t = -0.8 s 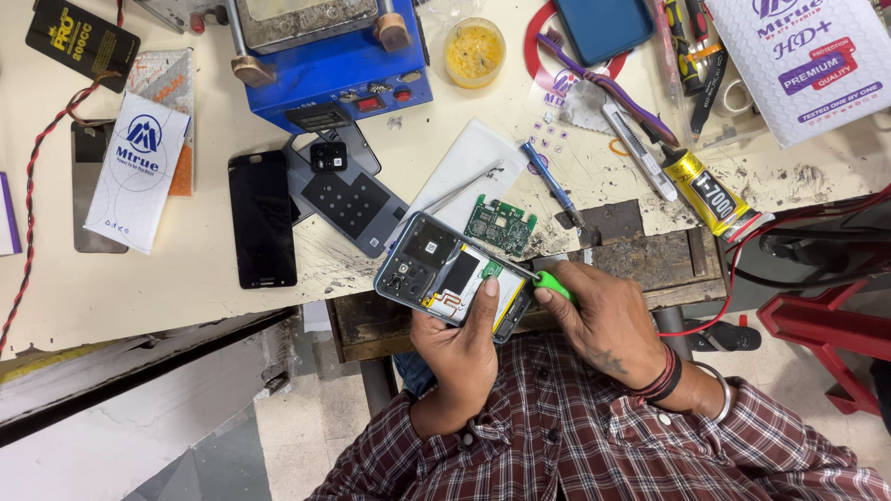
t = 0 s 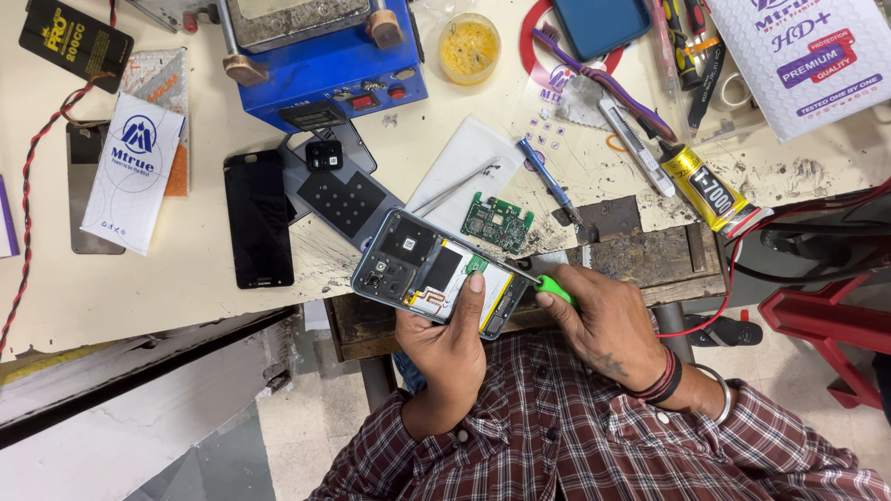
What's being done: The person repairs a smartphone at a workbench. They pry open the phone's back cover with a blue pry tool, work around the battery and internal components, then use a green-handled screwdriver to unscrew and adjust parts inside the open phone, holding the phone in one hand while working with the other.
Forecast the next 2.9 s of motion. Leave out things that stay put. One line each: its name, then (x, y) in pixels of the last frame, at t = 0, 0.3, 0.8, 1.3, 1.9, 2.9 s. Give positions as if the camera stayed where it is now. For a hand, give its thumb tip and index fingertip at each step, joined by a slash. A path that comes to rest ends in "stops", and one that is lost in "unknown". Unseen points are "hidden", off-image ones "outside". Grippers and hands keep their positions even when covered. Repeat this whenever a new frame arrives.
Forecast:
open smartphone with exposed battery: (439, 276) (434, 276) (387, 227) (336, 173) outside outside
green-handled screwdriver: (548, 285) (552, 290) (517, 249) (483, 204) (407, 10) outside
left hand: (473, 284)/(450, 267) (464, 276)/(443, 261) (428, 239)/(406, 224) (374, 180)/(351, 164) outside outside
right hand: (539, 294)/(548, 278) (536, 293)/(546, 277) (512, 261)/(524, 248) (473, 210)/(485, 200) (385, 32)/(401, 32) outside

